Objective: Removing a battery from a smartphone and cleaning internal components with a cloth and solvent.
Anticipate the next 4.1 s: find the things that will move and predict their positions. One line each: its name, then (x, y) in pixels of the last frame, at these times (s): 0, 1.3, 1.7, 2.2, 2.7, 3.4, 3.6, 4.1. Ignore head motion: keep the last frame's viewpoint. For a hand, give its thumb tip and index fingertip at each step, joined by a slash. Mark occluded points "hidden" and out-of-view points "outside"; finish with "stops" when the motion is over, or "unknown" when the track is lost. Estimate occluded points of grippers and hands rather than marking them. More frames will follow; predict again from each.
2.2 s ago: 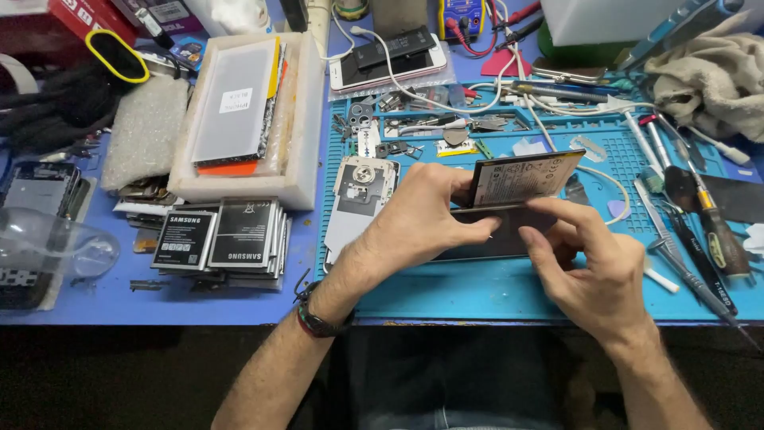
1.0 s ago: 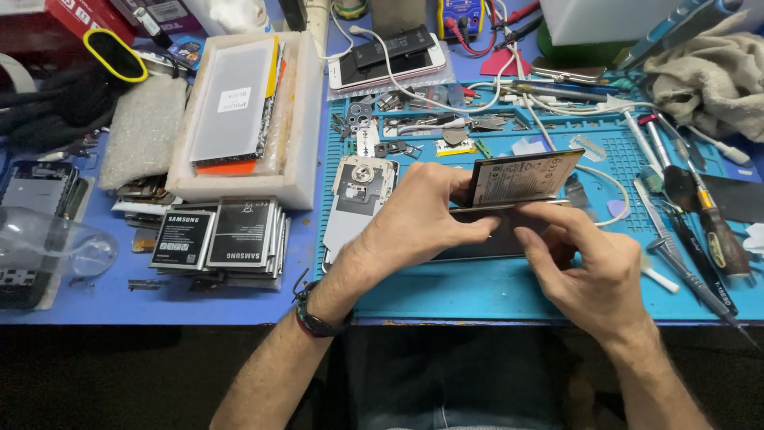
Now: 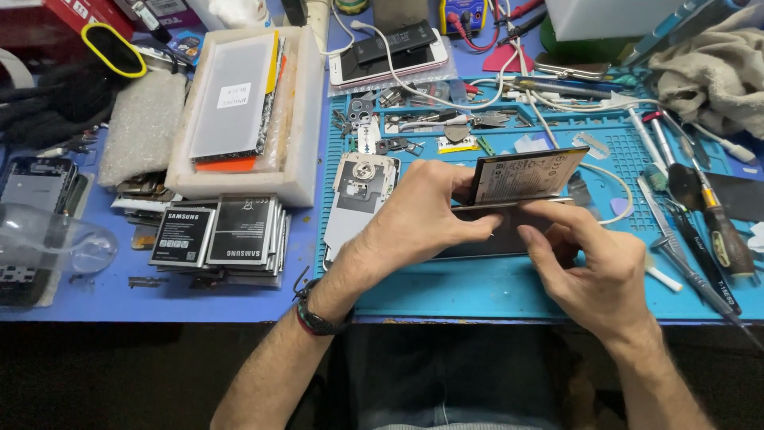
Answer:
left hand: (497, 218)/(494, 215) (493, 217)/(488, 215) (496, 217)/(489, 214) (495, 217)/(487, 217) (497, 218)/(485, 217) (500, 222)/(501, 215) (500, 222)/(509, 205) (499, 223)/(509, 206)
right hand: (526, 230)/(530, 207) (525, 229)/(530, 206) (526, 230)/(531, 206) (527, 229)/(531, 208) (555, 218)/(559, 203) (581, 233)/(578, 225) (578, 235)/(580, 223) (621, 237)/(622, 219)

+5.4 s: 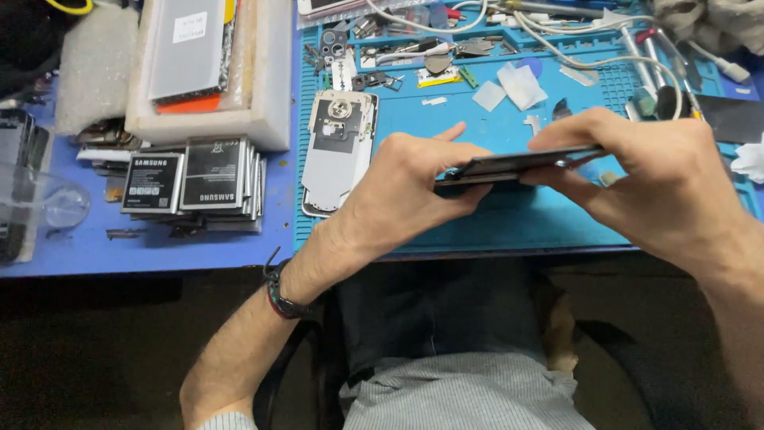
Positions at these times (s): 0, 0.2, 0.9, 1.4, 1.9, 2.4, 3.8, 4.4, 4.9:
opened Lenovo smartphone: (501, 178) (498, 193) (448, 213) (453, 210) (465, 212) (473, 217) (455, 210) (404, 213) (404, 213)
loose silver battery with black edges: (531, 160) (534, 230) (501, 288) (503, 290) (501, 293) (503, 297) (504, 296) (495, 267) (342, 138)
left hand: (482, 181)/(503, 173) (487, 193)/(495, 195) (421, 268)/(403, 209) (443, 204)/(423, 229) (457, 214)/(423, 235) (461, 198)/(425, 205) (366, 288)/(357, 268) (394, 308)/(386, 317) (400, 336)/(372, 347)
right hand: (536, 175)/(540, 143) (546, 228)/(539, 178) (533, 264)/(522, 261) (541, 277)/(525, 264) (538, 275)/(523, 265) (539, 280)/(523, 270) (545, 301)/(522, 265) (542, 294)/(538, 247) (383, 137)/(390, 163)

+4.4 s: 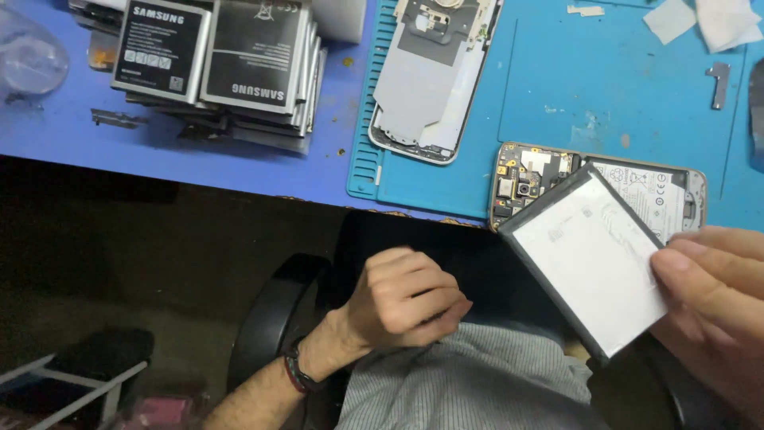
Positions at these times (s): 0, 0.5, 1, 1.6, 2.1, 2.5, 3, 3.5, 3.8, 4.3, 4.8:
opened Lenovo smartphone: (600, 191) (600, 191) (600, 191) (600, 191) (600, 191) (600, 191) (600, 191) (600, 191) (600, 191) (597, 208) (600, 203)
loose silver battery with black edges: (590, 263) (461, 51) (434, 74) (427, 88) (424, 95) stops
round fingerprint sensor with black flex cable: (595, 212) (595, 212) (595, 212) (595, 212) (595, 212) (595, 212) (595, 212) (595, 212) (595, 212) (603, 211) (565, 199)
left hand: (473, 295)/(455, 301) (465, 323)/(423, 326) (459, 329)/(418, 332) (464, 325)/(422, 330) (465, 325)/(430, 327) (464, 323)/(433, 325) (472, 310)/(449, 313) (494, 288)/(504, 278) (585, 252)/(592, 176) (611, 186)/(651, 173) (507, 199)/(534, 200)
right hand: (643, 307)/(670, 256) (522, 63)/(532, 106) (527, 82)/(487, 127) (506, 93)/(474, 84) (494, 97)/(471, 70) (485, 105)/(464, 75) (631, 90)/(605, 44) outside (712, 271)/(725, 258) (675, 265)/(687, 244) (578, 228)/(580, 209)

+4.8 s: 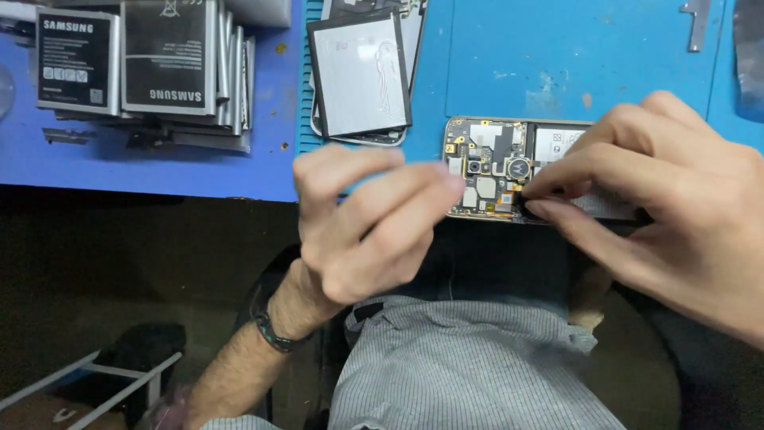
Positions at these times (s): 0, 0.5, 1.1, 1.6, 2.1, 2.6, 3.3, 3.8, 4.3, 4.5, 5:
opened Lenovo smartphone: (555, 165) (555, 165) (555, 165) (555, 165) (555, 165) (555, 165) (555, 165) (555, 165) (572, 177) (573, 178) (564, 177)
round fingerprint sensor with black flex cable: (525, 171) (545, 170) (544, 168) (538, 166) (546, 170) (546, 143) (397, 19) stops
small piece of black tape: (643, 218) (643, 218) (643, 218) (643, 218) (643, 218) (643, 218) (643, 218) (643, 218) (661, 218) (665, 218) (656, 217)
left hand: (433, 182)/(458, 180) (412, 281)/(434, 271) (399, 282)/(406, 282) (398, 273)/(405, 279) (404, 266)/(416, 271) (403, 265)/(417, 265) (404, 259)/(424, 249) (435, 284)/(448, 279) (520, 232)/(505, 125) (523, 239)/(495, 112) (510, 219)/(475, 100)
right hand: (533, 203)/(532, 182) (530, 186)/(533, 180) (531, 190)/(547, 189) (542, 188)/(556, 176) (541, 192)/(529, 161) (557, 137)/(532, 114) unknown

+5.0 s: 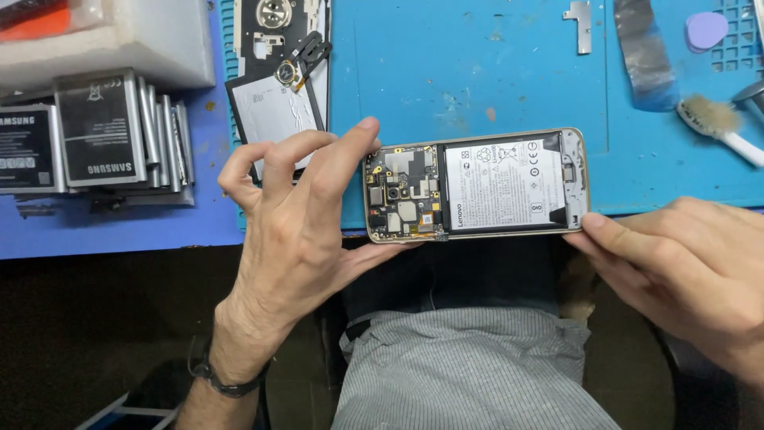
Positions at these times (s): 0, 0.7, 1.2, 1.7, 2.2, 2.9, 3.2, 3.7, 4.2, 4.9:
opened Lenovo smartphone: (475, 186) (481, 260) (502, 284) (500, 285) (498, 289) (495, 290) (498, 282) stops
small piece of black tape: (557, 216) (556, 209) (549, 214) (543, 214) (549, 213) (547, 203) (548, 203) (542, 205) (539, 202) (528, 197)
left hand: (433, 232)/(362, 132) (407, 283)/(426, 276) (521, 302)/(545, 286) (517, 292)/(540, 283) (515, 296)/(538, 282) (519, 289)/(539, 281) (519, 291)/(541, 279) (527, 286)/(538, 279) (515, 285)/(536, 280) (469, 212)/(560, 255)
right hand: (576, 234)/(588, 216) (595, 226)/(570, 192) (572, 215)/(562, 187) (596, 248)/(559, 196) (597, 240)/(561, 200) (564, 208)/(565, 181) (564, 198)/(563, 181) (544, 230)/(541, 180) (550, 208)/(542, 185) (534, 206)/(541, 188)

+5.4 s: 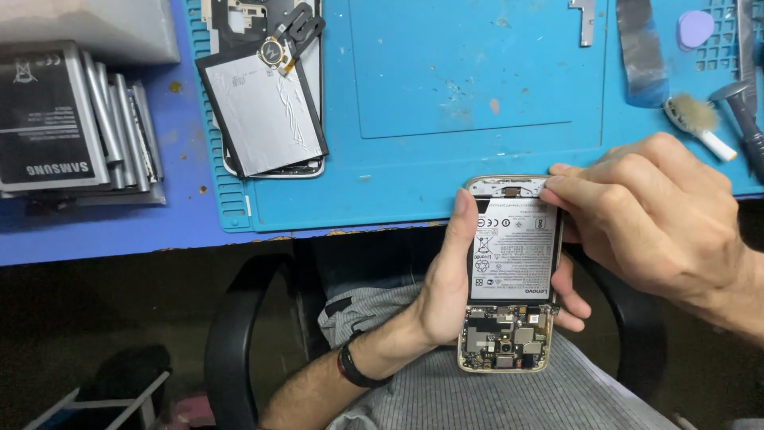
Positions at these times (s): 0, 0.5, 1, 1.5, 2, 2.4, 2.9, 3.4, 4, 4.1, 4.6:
small piece of black tape: (546, 188) (591, 153) hidden hidden hidden (615, 134) (682, 132) hidden hidden hidden hidden
left hand: (462, 192)/(579, 240) (461, 196)/(575, 255) (464, 190)/(581, 251) (465, 187)/(584, 249) (469, 185)/(586, 246) (465, 183)/(589, 244) (472, 182)/(591, 242) (473, 183)/(590, 243) (463, 172)/(566, 269) (467, 170)/(560, 258) (469, 173)/(562, 268)
right hand: (557, 203)/(558, 178) (612, 143)/(603, 135) (708, 198)/(700, 210) (626, 153)/(651, 153) (653, 143)/(631, 130) (645, 160)/(622, 155) (689, 160)/(648, 149) (677, 129)/(669, 91) (524, 232)/(494, 188) (517, 222)/(490, 186) (507, 229)/(487, 185)

